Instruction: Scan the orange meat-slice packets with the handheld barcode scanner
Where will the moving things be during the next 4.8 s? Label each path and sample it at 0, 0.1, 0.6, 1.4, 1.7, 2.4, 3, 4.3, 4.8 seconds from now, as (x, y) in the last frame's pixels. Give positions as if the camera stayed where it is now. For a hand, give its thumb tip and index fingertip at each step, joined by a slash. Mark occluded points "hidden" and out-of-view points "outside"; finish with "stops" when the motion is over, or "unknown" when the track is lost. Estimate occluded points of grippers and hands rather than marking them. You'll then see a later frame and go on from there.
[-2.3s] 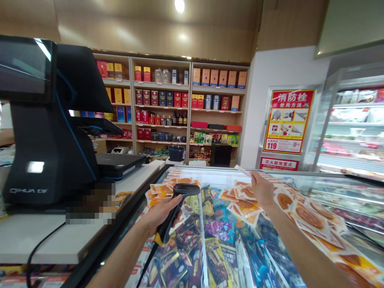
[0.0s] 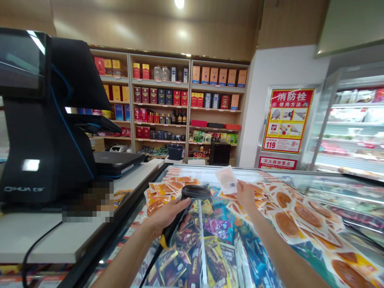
black and yellow barcode scanner: (185, 206) (185, 204) (159, 203) (132, 206) (118, 211) (134, 208) (179, 200) (141, 205) (139, 208)
orange meat-slice packet: (227, 180) (229, 178) (256, 174) hidden hidden hidden hidden hidden hidden
orange meat-slice packet: (156, 207) (156, 207) (156, 207) (156, 207) (151, 211) (183, 195) (216, 189) hidden hidden
left hand: (191, 199)/(189, 213) (189, 198)/(188, 211) (165, 192)/(165, 207) (139, 195)/(141, 208) (126, 200)/(130, 210) (141, 199)/(141, 212) (183, 191)/(183, 204) (145, 195)/(147, 208) (143, 198)/(146, 211)
right hand: (236, 186)/(230, 185) (242, 182)/(237, 180) (271, 181)/(269, 174) (194, 204)/(193, 197) (161, 225)/(160, 212) (199, 197)/(197, 200) (228, 190)/(225, 192) (210, 189)/(208, 183) (182, 188)/(180, 188)

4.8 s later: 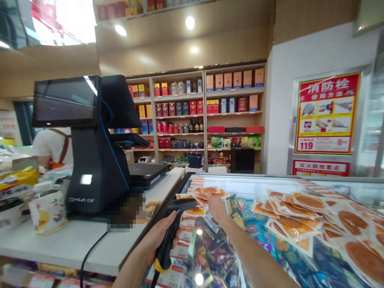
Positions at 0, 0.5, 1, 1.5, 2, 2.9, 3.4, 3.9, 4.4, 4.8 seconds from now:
black and yellow barcode scanner: (173, 222) (200, 220) (212, 224) (211, 222) (212, 222) (177, 225) (157, 236) (170, 241) (196, 229) (191, 229)
orange meat-slice packet: (205, 200) (241, 197) (257, 191) (256, 192) (253, 198) (318, 194) hidden hidden hidden hidden
orange meat-slice packet: hidden hidden hidden hidden hidden hidden (200, 203) (215, 198) (226, 207) (240, 197)
left hand: (176, 212)/(180, 226) (202, 209)/(205, 223) (217, 216)/(219, 231) (215, 213)/(218, 227) (214, 211)/(218, 225) (181, 214)/(182, 229) (163, 222)/(165, 241) (174, 227)/(177, 245) (199, 215)/(202, 232) (194, 216)/(197, 231)
right hand: (210, 200)/(208, 199) (253, 193)/(249, 196) (267, 190)/(262, 193) (266, 190)/(261, 191) (264, 196)/(258, 197) (306, 204)/(297, 196) (202, 208)/(203, 199) (226, 197)/(223, 197) (239, 199)/(234, 200) (257, 190)/(253, 190)

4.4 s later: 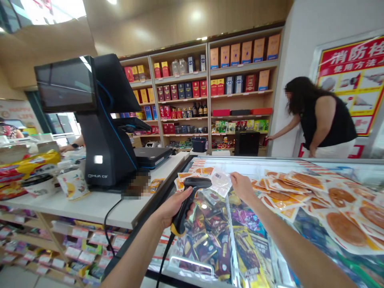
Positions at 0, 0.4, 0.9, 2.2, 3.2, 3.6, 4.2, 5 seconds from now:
black and yellow barcode scanner: (188, 198) (184, 197) (170, 200) (176, 195) (181, 193) (187, 191) (185, 192) (186, 199)
orange meat-slice packet: (220, 183) (233, 175) hidden hidden hidden hidden hidden hidden
orange meat-slice packet: hidden hidden (194, 182) (211, 176) (253, 184) (240, 179) hidden hidden
orange meat-slice packet: hidden hidden (208, 170) (208, 170) (208, 170) (208, 170) (204, 171) (226, 176)
left hand: (191, 187)/(194, 200) (187, 188)/(190, 200) (175, 191)/(176, 205) (179, 185)/(182, 198) (185, 183)/(187, 195) (191, 180)/(195, 191) (186, 181)/(190, 192) (190, 188)/(192, 200)
right hand: (232, 176)/(228, 178) (249, 168)/(246, 168) unknown

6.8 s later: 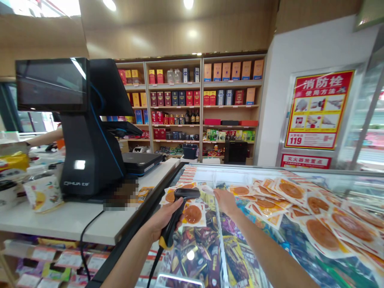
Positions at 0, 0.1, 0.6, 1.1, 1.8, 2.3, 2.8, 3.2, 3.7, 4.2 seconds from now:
black and yellow barcode scanner: (178, 208) (179, 207) (188, 203) (177, 206) (171, 206) (189, 206) (196, 206) (171, 204) (148, 212) (154, 211)
orange meat-slice packet: (207, 190) (216, 186) (225, 186) (245, 189) (243, 190) hidden hidden hidden hidden hidden
orange meat-slice packet: (193, 214) (193, 214) (193, 214) (193, 214) (189, 210) (221, 185) (228, 182) (242, 190) (246, 188) (246, 188)
orange meat-slice packet: hidden hidden hidden hidden hidden (172, 196) (172, 196) (172, 196) (181, 206) (194, 195)
left hand: (182, 198)/(182, 211) (184, 197)/(184, 210) (193, 190)/(195, 203) (182, 195)/(182, 208) (176, 193)/(177, 207) (194, 196)/(195, 207) (201, 196)/(202, 208) (177, 192)/(178, 206) (155, 200)/(156, 213) (161, 199)/(159, 213)
right hand: (215, 192)/(213, 194) (223, 187)/(220, 193) (234, 186)/(231, 190) (250, 193)/(244, 193) (195, 219)/(192, 210) (230, 185)/(225, 187) (238, 181)/(233, 184) (250, 190)/(247, 190) (188, 215)/(189, 198) (204, 195)/(201, 197)

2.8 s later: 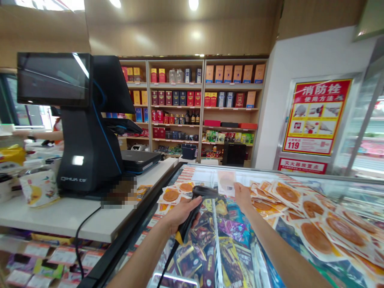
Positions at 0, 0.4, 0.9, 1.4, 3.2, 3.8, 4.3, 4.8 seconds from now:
black and yellow barcode scanner: (194, 206) (169, 203) (146, 210) (152, 210) (149, 205) (141, 208) (170, 204) (190, 201)
orange meat-slice packet: (226, 183) (239, 191) (244, 190) (244, 190) hidden hidden hidden hidden
orange meat-slice packet: (170, 195) (170, 195) (179, 206) (192, 195) hidden hidden hidden hidden
orange meat-slice packet: hidden hidden hidden hidden (169, 197) (169, 197) (194, 192) (221, 186)
left hand: (200, 196)/(200, 208) (176, 192)/(176, 206) (154, 198)/(154, 211) (159, 197)/(157, 212) (156, 194)/(156, 207) (147, 197)/(150, 209) (174, 194)/(173, 208) (196, 190)/(195, 203)
right hand: (236, 183)/(231, 186) (247, 192)/(244, 192) (186, 215)/(187, 198) (202, 196)/(199, 198) unknown

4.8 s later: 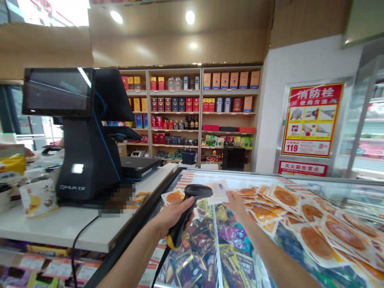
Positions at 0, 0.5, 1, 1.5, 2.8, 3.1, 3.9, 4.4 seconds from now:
black and yellow barcode scanner: (187, 207) (180, 203) (168, 208) (161, 210) (181, 205) (166, 210) (157, 212) (179, 208)
orange meat-slice packet: (218, 191) (236, 189) (238, 194) (239, 188) hidden hidden hidden hidden
orange meat-slice packet: (184, 194) (184, 194) (184, 194) hidden (244, 189) (244, 190) (249, 188) hidden
orange meat-slice packet: (191, 214) (191, 214) (191, 214) (191, 214) (191, 214) (191, 214) (210, 196) (219, 188)
left hand: (193, 196)/(193, 209) (186, 193)/(185, 205) (174, 197)/(175, 212) (167, 199)/(167, 213) (187, 194)/(186, 207) (173, 199)/(172, 213) (163, 200)/(164, 215) (183, 197)/(184, 209)
right hand: (227, 192)/(221, 193) (241, 188)/(236, 183) (238, 193)/(236, 188) unknown

